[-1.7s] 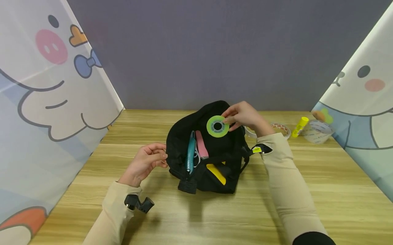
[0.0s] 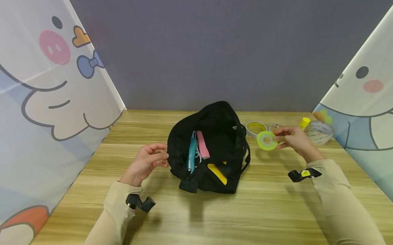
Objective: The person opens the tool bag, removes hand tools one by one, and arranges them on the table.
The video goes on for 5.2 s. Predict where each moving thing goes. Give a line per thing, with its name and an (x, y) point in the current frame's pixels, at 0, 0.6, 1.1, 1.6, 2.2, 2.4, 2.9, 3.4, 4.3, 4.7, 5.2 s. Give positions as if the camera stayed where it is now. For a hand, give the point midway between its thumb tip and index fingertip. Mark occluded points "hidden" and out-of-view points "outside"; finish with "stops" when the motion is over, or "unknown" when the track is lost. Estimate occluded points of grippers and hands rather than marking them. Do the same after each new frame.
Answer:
green tape roll: (267, 141) (262, 149) stops
right hand: (276, 138) (271, 145) (271, 148) (271, 142) (250, 123) (240, 118) (215, 114) (202, 123) (200, 145) (200, 147) (204, 145)

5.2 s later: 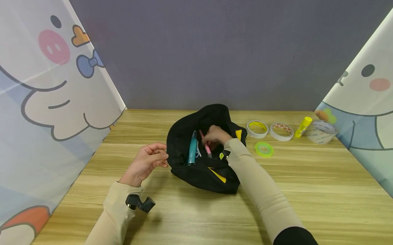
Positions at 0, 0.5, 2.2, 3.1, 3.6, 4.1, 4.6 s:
pink utility knife: (206, 144) (207, 144) (214, 134) (224, 127) (230, 129) (241, 134) (251, 138)
right hand: (205, 145) (208, 143) (214, 128) (226, 123) (233, 127) (244, 131) (256, 135)

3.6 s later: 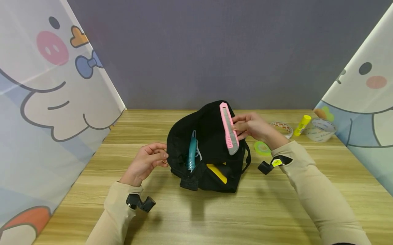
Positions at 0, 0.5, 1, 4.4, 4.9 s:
pink utility knife: (229, 129) (239, 134) (250, 138) (286, 159) (285, 158)
right hand: (232, 126) (243, 131) (255, 134) (294, 159) (294, 160)

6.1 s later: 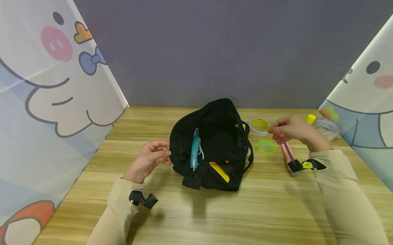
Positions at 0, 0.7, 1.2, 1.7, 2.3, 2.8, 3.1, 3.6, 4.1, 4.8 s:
teal utility knife: (195, 149) (195, 149) (195, 149) (195, 149) (194, 149) (196, 151) (205, 149) (207, 145) (208, 140) (212, 134)
right hand: (271, 132) (227, 121) (206, 127) (198, 140) (195, 147) (195, 146) (201, 144) (204, 143) (205, 135) (208, 126)

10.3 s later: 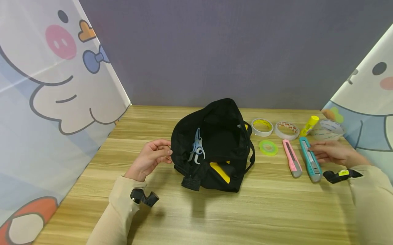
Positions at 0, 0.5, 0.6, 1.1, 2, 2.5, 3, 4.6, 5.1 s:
teal utility knife: (310, 160) (306, 160) (305, 160) (303, 158) stops
right hand: (315, 148) (308, 151) (307, 151) (306, 151) (292, 131) (268, 121) (243, 112) (202, 146) (203, 148)

